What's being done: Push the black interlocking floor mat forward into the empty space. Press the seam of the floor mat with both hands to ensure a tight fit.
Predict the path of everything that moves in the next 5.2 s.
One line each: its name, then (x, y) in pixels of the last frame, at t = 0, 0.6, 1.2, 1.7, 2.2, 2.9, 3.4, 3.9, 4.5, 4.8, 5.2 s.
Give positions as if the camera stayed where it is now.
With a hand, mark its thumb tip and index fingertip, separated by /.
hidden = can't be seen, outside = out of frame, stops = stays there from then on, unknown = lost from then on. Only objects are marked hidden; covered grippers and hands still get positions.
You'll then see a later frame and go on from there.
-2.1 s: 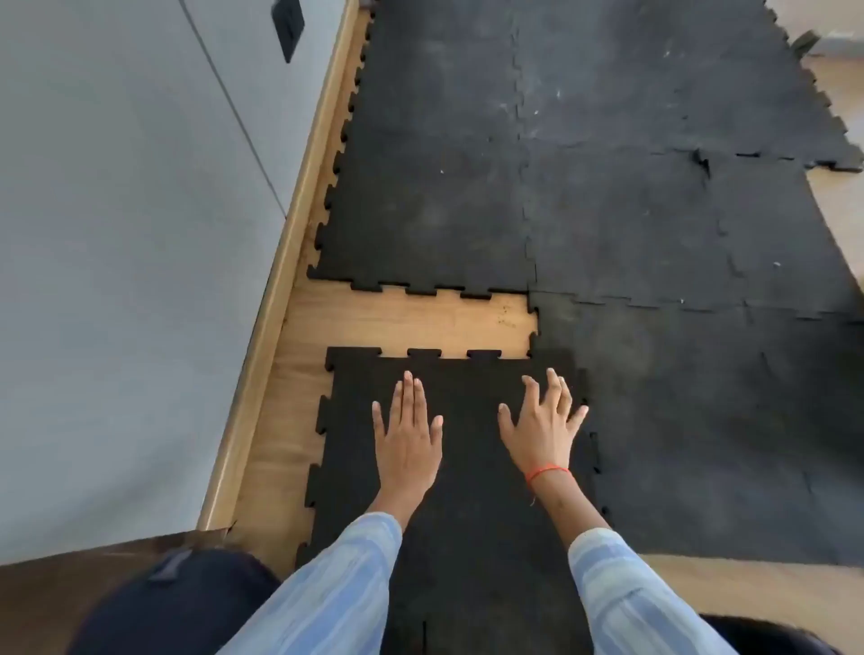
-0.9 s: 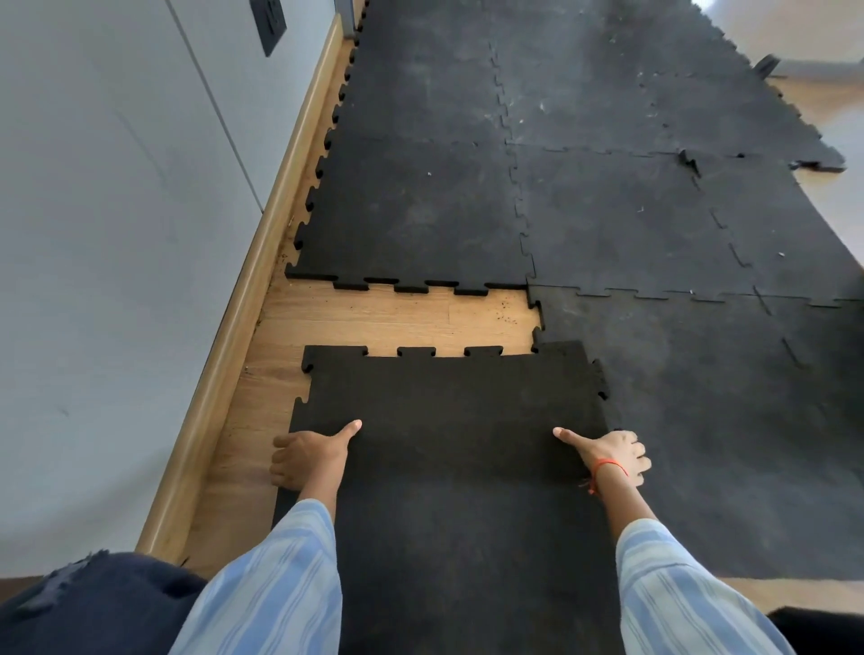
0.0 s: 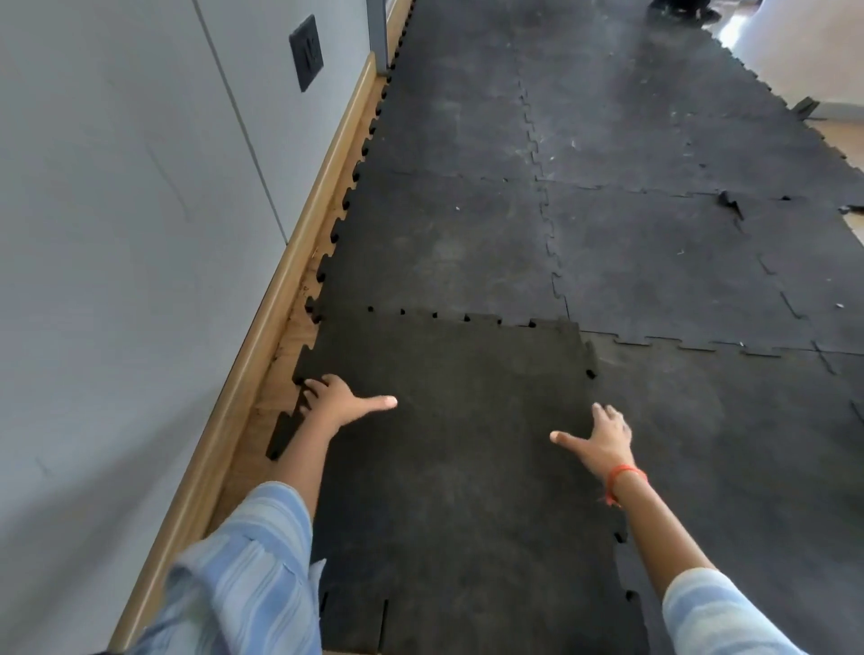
black interlocking floor mat tile: (448, 459) (434, 464) (438, 458) (456, 446) (461, 423) (437, 423) (435, 421) (437, 423) (436, 419) (437, 418) (438, 411)
left hand: (389, 405)/(321, 374) (443, 514)/(420, 420) (452, 477)/(443, 392) (454, 475)/(442, 393) (467, 341)/(435, 311) (446, 350)/(413, 306) (433, 347)/(387, 302) (446, 347)/(397, 306) (443, 346)/(393, 307) (443, 346)/(393, 307) (443, 341)/(410, 311)
right hand: (550, 436)/(597, 411) (547, 470)/(554, 426) (524, 442)/(574, 406) (512, 395)/(575, 364) (519, 373)/(595, 345) (512, 370)/(582, 349) (499, 366)/(529, 310) (504, 373)/(536, 317) (520, 338)/(574, 331) (524, 337)/(566, 328) (519, 344)/(544, 323)

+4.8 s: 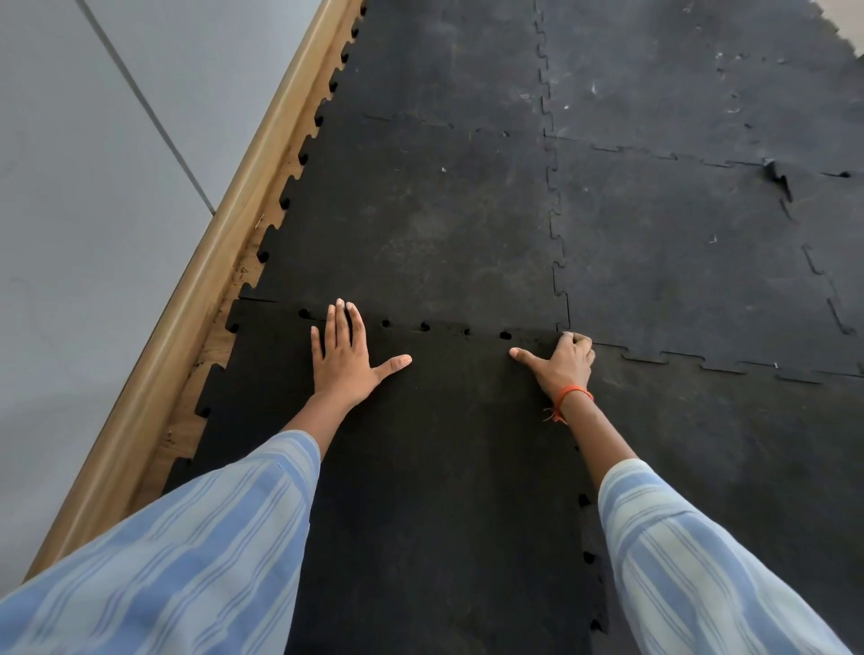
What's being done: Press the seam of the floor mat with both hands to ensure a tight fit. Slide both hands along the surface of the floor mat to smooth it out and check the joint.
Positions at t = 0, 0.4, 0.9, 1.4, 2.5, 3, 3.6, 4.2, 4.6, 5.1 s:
left hand: (409, 358)/(349, 302) (410, 352)/(370, 310) (413, 360)/(388, 310) (412, 358)/(382, 303) (299, 316)/(237, 318) (332, 326)/(297, 299) (386, 343)/(372, 309) (453, 357)/(453, 321) (509, 385)/(511, 345) (526, 375)/(535, 341)
right hand: (511, 348)/(564, 337) (504, 359)/(538, 332) (502, 358)/(537, 332) (499, 355)/(534, 331) (444, 352)/(472, 323) (442, 351)/(468, 320) (438, 350)/(441, 316) (492, 366)/(514, 335) (530, 396)/(569, 370) (533, 393)/(571, 366)

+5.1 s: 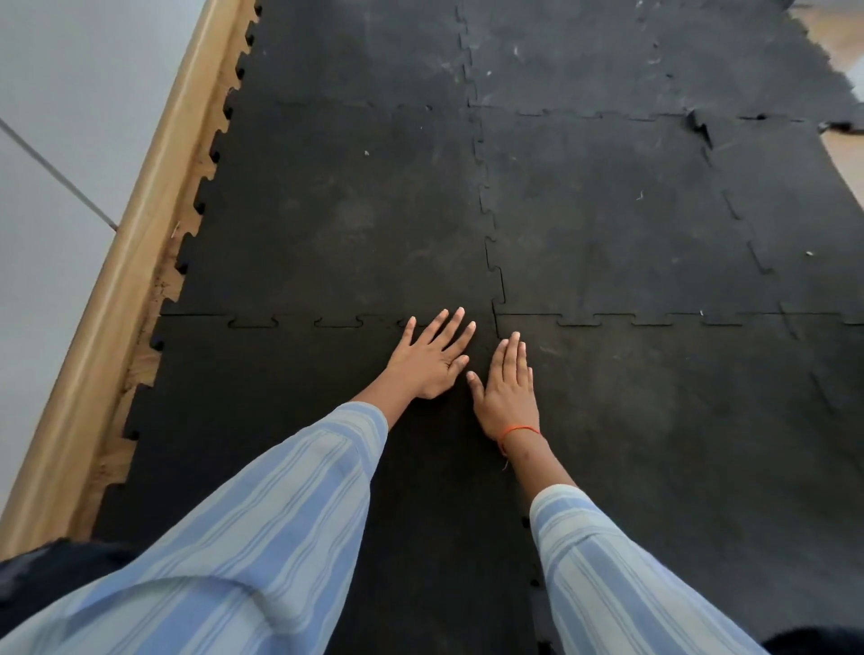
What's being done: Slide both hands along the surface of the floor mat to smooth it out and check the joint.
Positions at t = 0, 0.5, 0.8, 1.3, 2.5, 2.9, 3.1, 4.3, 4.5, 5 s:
left hand: (464, 355)/(471, 321) (464, 357)/(470, 320) (464, 356)/(472, 320) (474, 365)/(483, 328) (504, 478)/(520, 434) (506, 479)/(521, 433) (506, 480)/(520, 434) (506, 476)/(518, 430) (480, 433)/(487, 389) (448, 401)/(441, 352)
right hand: (472, 373)/(507, 341) (475, 388)/(510, 357) (475, 386)/(506, 350) (478, 393)/(502, 348) (500, 541)/(557, 503) (503, 547)/(562, 512) (508, 602)/(576, 581) (504, 554)/(539, 516) (502, 487)/(520, 443) (491, 404)/(503, 365)

